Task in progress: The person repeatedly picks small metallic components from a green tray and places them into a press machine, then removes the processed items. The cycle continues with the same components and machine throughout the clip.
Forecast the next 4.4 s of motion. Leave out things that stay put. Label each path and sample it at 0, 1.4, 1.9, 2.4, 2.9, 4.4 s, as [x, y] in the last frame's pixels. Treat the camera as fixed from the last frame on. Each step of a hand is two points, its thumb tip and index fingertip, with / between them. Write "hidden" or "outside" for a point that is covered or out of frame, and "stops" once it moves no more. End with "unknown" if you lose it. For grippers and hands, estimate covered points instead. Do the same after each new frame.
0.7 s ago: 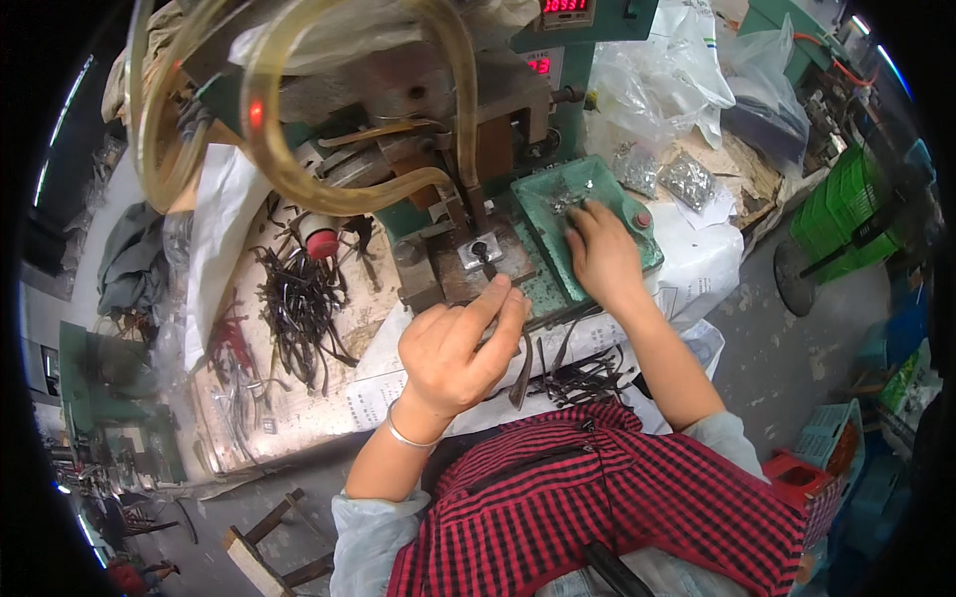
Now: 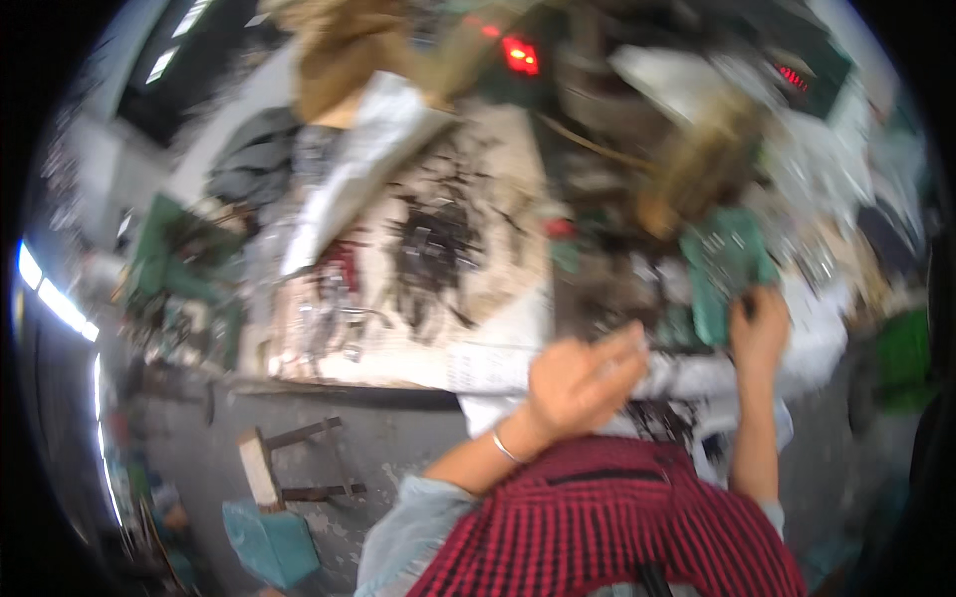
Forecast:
dark leather strap: hidden [452, 289] [649, 345] [647, 334] [644, 332] hidden
left hand: [626, 354]/[636, 341] [528, 264]/[529, 257] [660, 334]/[676, 328] [652, 356]/[664, 340] [494, 211]/[476, 202] [673, 327]/[677, 327]
right hand: [745, 306]/[753, 301] [672, 256]/[695, 217] [767, 248]/[789, 215] [748, 309]/[754, 300] [734, 279]/[735, 270] [773, 258]/[794, 230]

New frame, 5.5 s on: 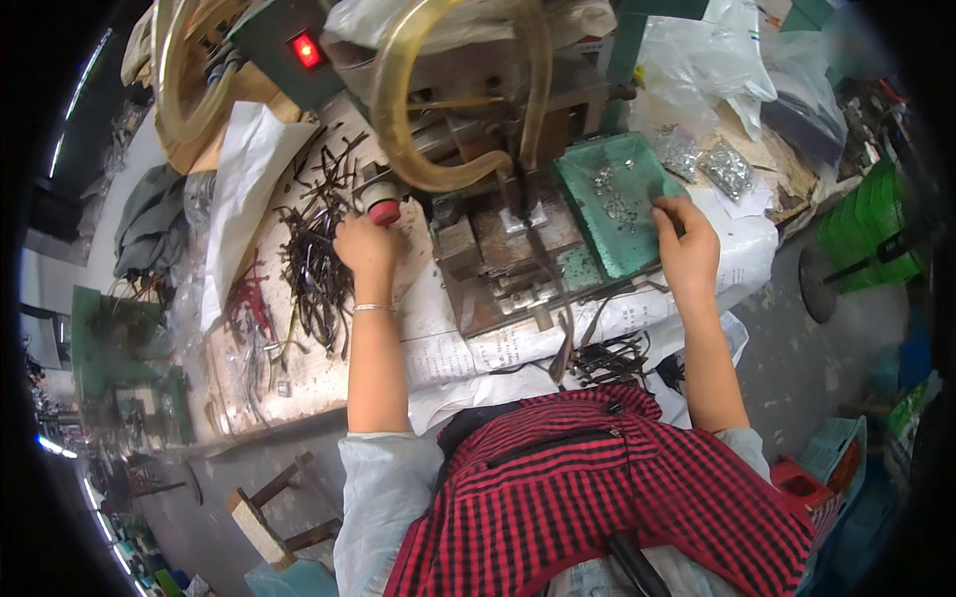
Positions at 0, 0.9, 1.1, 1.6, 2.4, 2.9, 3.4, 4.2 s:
dark leather strap: hidden [375, 266] [371, 261] [368, 265] [384, 257] [566, 296] [569, 288] [569, 288]
small metal component: [654, 206] [553, 180] [533, 198] [543, 185] hidden hidden hidden hidden
left hand: [386, 230]/[367, 231] [347, 270]/[347, 248] [379, 249]/[383, 241] [315, 284]/[322, 253] [382, 238]/[387, 241] [560, 274]/[567, 271] [409, 303]/[400, 299] [391, 233]/[365, 231]
right hand: [662, 213]/[662, 203] [565, 196]/[559, 179] [546, 206]/[545, 195] [550, 194]/[544, 178] [527, 227]/[512, 153] [668, 209]/[670, 196] [663, 202]/[669, 196] [672, 233]/[672, 220]

